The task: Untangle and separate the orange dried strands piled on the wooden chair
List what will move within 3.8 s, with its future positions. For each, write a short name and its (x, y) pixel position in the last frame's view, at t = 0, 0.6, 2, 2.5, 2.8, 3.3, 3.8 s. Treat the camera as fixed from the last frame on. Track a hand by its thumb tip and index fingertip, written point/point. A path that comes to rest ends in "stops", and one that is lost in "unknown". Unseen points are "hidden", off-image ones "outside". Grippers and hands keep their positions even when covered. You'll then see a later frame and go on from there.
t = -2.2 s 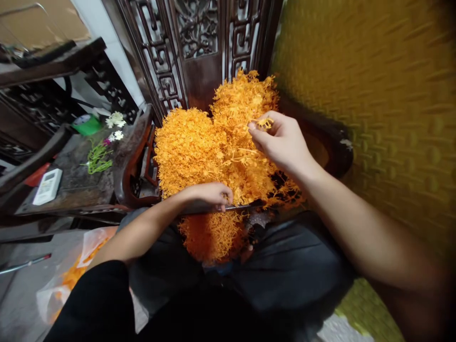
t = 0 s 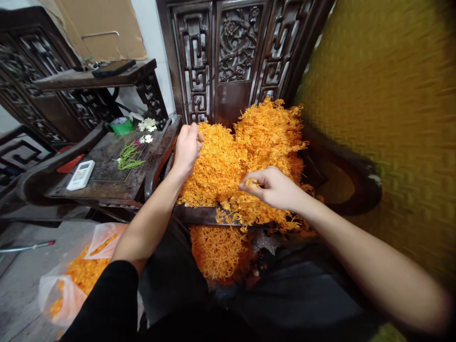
bunch of orange branching strands: (244, 198) (259, 171) (244, 188) (249, 195) (270, 193) (256, 197) (244, 188)
left hand: (208, 127)/(207, 139) (245, 177)/(238, 194) (245, 186)/(237, 183) (233, 178)/(228, 183) (207, 171)/(206, 178) (251, 190)/(246, 196) (240, 179)/(240, 177)
right hand: (238, 185)/(248, 192) (253, 154)/(250, 160) (241, 186)/(250, 158) (248, 186)/(254, 169) (273, 180)/(278, 176) (268, 177)/(271, 171) (239, 191)/(251, 187)

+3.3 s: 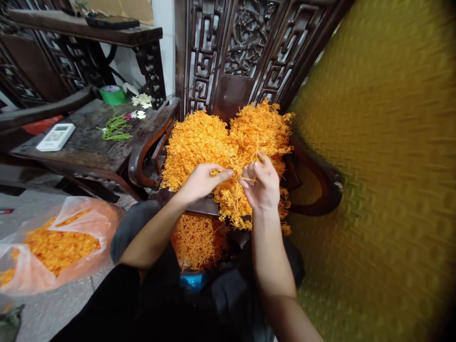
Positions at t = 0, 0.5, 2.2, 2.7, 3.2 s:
bunch of orange branching strands: (239, 182) (229, 173) (244, 170) (257, 165) (245, 172)
left hand: (236, 175)/(230, 181) (227, 164)/(227, 163) (228, 166)/(228, 170) (232, 195)/(226, 203) (235, 174)/(230, 177)
right hand: (253, 163)/(256, 160) (224, 175)/(236, 174) (247, 162)/(248, 172) (254, 156)/(255, 167) (244, 160)/(241, 166)

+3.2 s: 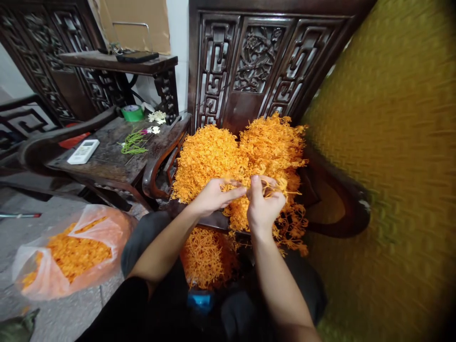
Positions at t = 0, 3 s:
left hand: (246, 190)/(241, 192) (232, 207)/(244, 191)
right hand: (255, 176)/(252, 181) (243, 206)/(240, 203)

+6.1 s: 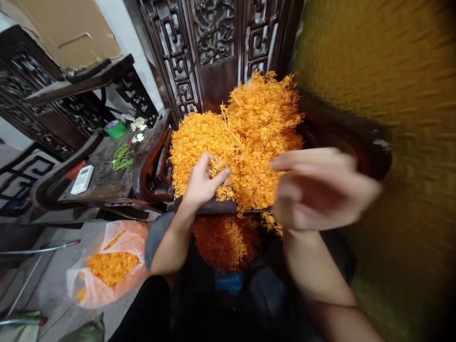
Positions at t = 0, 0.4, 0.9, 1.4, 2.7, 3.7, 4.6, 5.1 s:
bunch of orange branching strands: hidden (223, 188) (226, 194) (262, 187) (233, 193) (246, 202) (241, 198) (243, 200)
left hand: (234, 168)/(219, 166) (218, 168)/(217, 168) (227, 170)/(223, 176) (203, 155)/(201, 158) (228, 173)/(225, 180) (228, 166)/(222, 178) (224, 163)/(227, 175) (232, 172)/(233, 177)

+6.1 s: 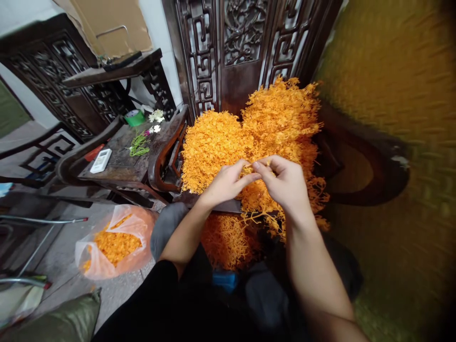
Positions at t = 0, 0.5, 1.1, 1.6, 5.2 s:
bunch of orange branching strands: (262, 195) (296, 185) (306, 194) (318, 203) (334, 216)
left hand: (264, 175)/(252, 176) (224, 161)/(216, 180) (220, 125)/(209, 120) (206, 115)/(200, 101) (218, 127)/(219, 118)
right hand: (253, 163)/(255, 171) (264, 151)/(268, 153) (311, 145)/(308, 160) (377, 153)/(335, 172) (364, 180)/(356, 156)

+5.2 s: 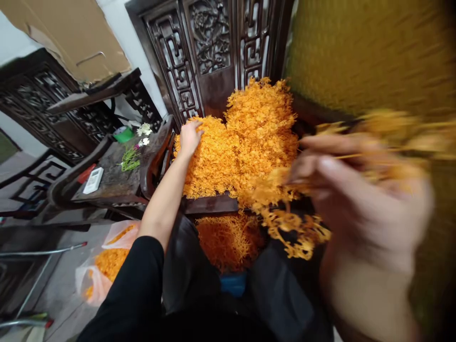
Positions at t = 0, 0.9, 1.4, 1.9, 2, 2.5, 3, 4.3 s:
bunch of orange branching strands: (303, 195) (224, 195) (221, 205) (229, 210) (229, 211) (226, 202) (232, 197) (227, 172)
left hand: (204, 132)/(204, 124) (180, 144)/(186, 151) (200, 158)/(202, 159) (219, 190)/(228, 187) (222, 188)/(225, 190) (200, 174)/(199, 173) (189, 155)/(188, 156) (220, 160)/(223, 156)
right hand: (320, 159)/(309, 140) (211, 166)/(219, 189) (203, 187)/(217, 205) (216, 195)/(224, 204) (217, 195)/(225, 205) (233, 157)/(236, 176) (244, 170)/(249, 195) (230, 157)/(229, 133)

